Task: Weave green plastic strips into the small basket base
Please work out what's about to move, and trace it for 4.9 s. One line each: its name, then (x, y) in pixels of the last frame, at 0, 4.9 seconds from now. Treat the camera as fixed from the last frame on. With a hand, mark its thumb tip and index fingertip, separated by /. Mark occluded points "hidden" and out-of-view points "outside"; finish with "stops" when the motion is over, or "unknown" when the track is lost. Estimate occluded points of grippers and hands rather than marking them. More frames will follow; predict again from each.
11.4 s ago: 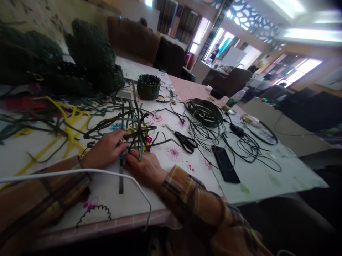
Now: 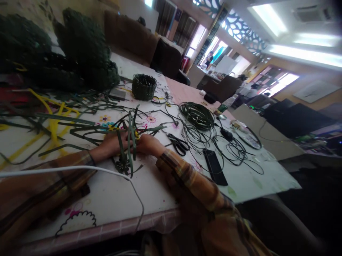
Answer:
left hand: (136, 143)/(132, 142) (124, 166)/(125, 152)
right hand: (129, 153)/(137, 150) (128, 155)/(129, 149)

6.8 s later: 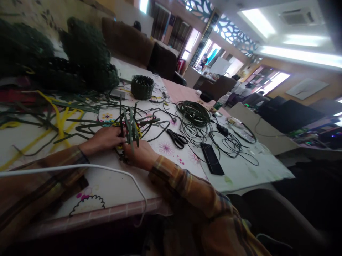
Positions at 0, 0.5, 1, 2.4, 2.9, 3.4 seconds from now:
left hand: (124, 139)/(122, 139) (125, 140)/(125, 139) (113, 153)/(116, 145) (113, 140)/(113, 138) (115, 139)/(115, 138) (69, 140)/(71, 134)

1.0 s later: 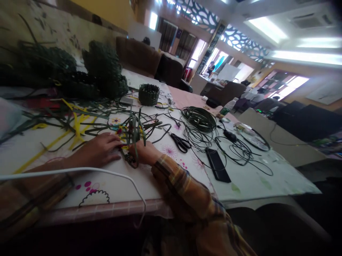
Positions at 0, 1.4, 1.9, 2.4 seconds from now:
left hand: (119, 153)/(122, 146) (121, 141)/(121, 139) (122, 140)/(122, 139) (84, 139)/(86, 135)
right hand: (132, 152)/(133, 154) (125, 151)/(121, 145) (129, 151)/(127, 147) (143, 137)/(142, 139)

